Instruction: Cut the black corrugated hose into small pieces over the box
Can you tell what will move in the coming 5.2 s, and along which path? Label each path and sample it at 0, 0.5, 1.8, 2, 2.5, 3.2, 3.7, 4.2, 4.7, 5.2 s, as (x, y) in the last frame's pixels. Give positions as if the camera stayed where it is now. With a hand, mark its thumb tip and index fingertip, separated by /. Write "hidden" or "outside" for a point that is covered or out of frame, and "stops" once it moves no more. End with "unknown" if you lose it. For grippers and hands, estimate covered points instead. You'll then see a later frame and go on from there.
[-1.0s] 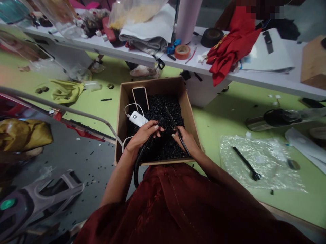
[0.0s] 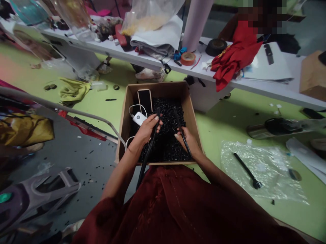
black corrugated hose: (147, 156) (163, 159) (121, 156) (128, 148) (133, 143) (139, 141) (117, 149) (119, 150) stops
large black-handled scissors: (180, 128) (191, 121) (214, 111) (198, 122) (194, 122) (206, 124) (184, 126) (178, 128) stops
left hand: (160, 117)/(162, 116) (179, 138)/(177, 138) (88, 179)/(88, 172) (102, 161)/(102, 158) (116, 158)/(116, 153) (185, 140)/(183, 138) (169, 123)/(171, 118) (165, 122)/(168, 116) (168, 124)/(171, 120) (167, 123)/(170, 120)
right hand: (176, 135)/(177, 130) (179, 133)/(180, 125) (193, 128)/(200, 114) (182, 135)/(186, 123) (183, 133)/(187, 123) (189, 137)/(195, 125) (176, 131)/(181, 122) (171, 138)/(176, 128) (173, 136)/(175, 130) (177, 136)/(176, 132)

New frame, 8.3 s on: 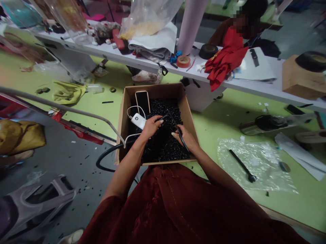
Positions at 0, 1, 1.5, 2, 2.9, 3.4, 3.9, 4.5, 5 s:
left hand: (163, 121)/(164, 119) (167, 124)/(169, 122) (167, 124)/(169, 123) (164, 124)/(165, 121) (164, 123)/(165, 121) (165, 124)/(166, 122) (164, 125)/(164, 122) (170, 134)/(173, 125) (172, 136)/(176, 130)
right hand: (173, 134)/(175, 127) (171, 136)/(174, 127) (175, 135)/(174, 131) (175, 135)/(176, 132) (171, 135)/(173, 132) (173, 135)/(173, 134) (175, 136)/(174, 136) (174, 132)/(177, 128) (175, 132)/(177, 127)

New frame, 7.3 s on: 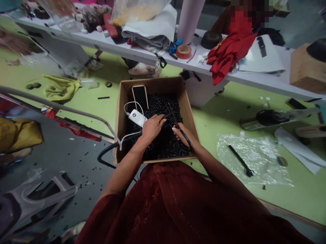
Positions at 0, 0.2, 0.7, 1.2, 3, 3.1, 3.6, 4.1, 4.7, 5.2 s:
black corrugated hose: (117, 144) (117, 144) (117, 144) (117, 145) (122, 138) (122, 138) (122, 138) (122, 138) (119, 138) (117, 143)
left hand: (165, 120)/(165, 116) (165, 120)/(165, 117) (164, 121)/(163, 123) (160, 116)/(160, 114) (166, 120)/(165, 116) (166, 120)/(164, 117) (164, 122)/(162, 120) (162, 123)/(160, 123) (159, 121)/(159, 117) (163, 118)/(165, 118)
right hand: (173, 129)/(173, 128) (174, 130)/(173, 128) (177, 131)/(174, 131) (174, 130)/(173, 127) (175, 132)/(174, 132) (175, 132)/(174, 132) (175, 132)/(174, 133) (175, 132)/(174, 132) (173, 131)/(174, 127) (175, 129)/(177, 122)

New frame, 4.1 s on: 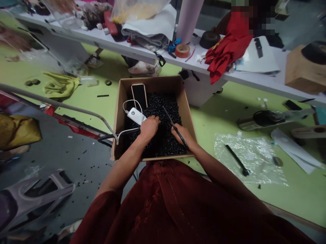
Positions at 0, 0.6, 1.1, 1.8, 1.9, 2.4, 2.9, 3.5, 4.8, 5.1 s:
black corrugated hose: (120, 135) (117, 135) (114, 140) (113, 140) (114, 139) (111, 140) stops
left hand: (160, 121)/(158, 122) (157, 119)/(157, 115) (161, 116)/(163, 116) (161, 115)/(163, 112) (162, 116)/(164, 113) (159, 112)/(161, 109) (162, 116)/(164, 112) (165, 119)/(167, 116) (161, 122)/(162, 118) (161, 120)/(162, 118)
right hand: (173, 130)/(172, 130) (171, 129)/(172, 125) (173, 127)/(175, 120) (170, 129)/(175, 119) (170, 129)/(175, 120) (171, 128)/(175, 120) (169, 131)/(172, 121) (169, 130)/(173, 123) (174, 129)/(174, 124) (172, 128)/(174, 121)

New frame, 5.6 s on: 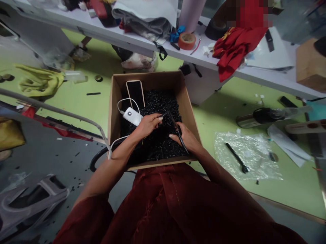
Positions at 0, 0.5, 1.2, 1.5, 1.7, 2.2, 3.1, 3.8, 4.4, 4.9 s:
black corrugated hose: (106, 150) (107, 151) (107, 151) (107, 153) stops
left hand: (162, 118)/(163, 122) (164, 121)/(166, 122) (164, 122)/(166, 125) (163, 122)/(164, 122) (163, 123)/(164, 122) (160, 121)/(162, 118) (163, 121)/(165, 117) (165, 122)/(167, 119) (161, 123)/(164, 119) (160, 122)/(160, 117)
right hand: (171, 135)/(174, 124) (170, 135)/(174, 124) (176, 134)/(174, 130) (177, 134)/(174, 131) (177, 133)/(175, 129) (174, 132)/(175, 123) (170, 134)/(173, 125) (173, 133)/(172, 129) (175, 133)/(173, 132) (175, 129)/(176, 127)

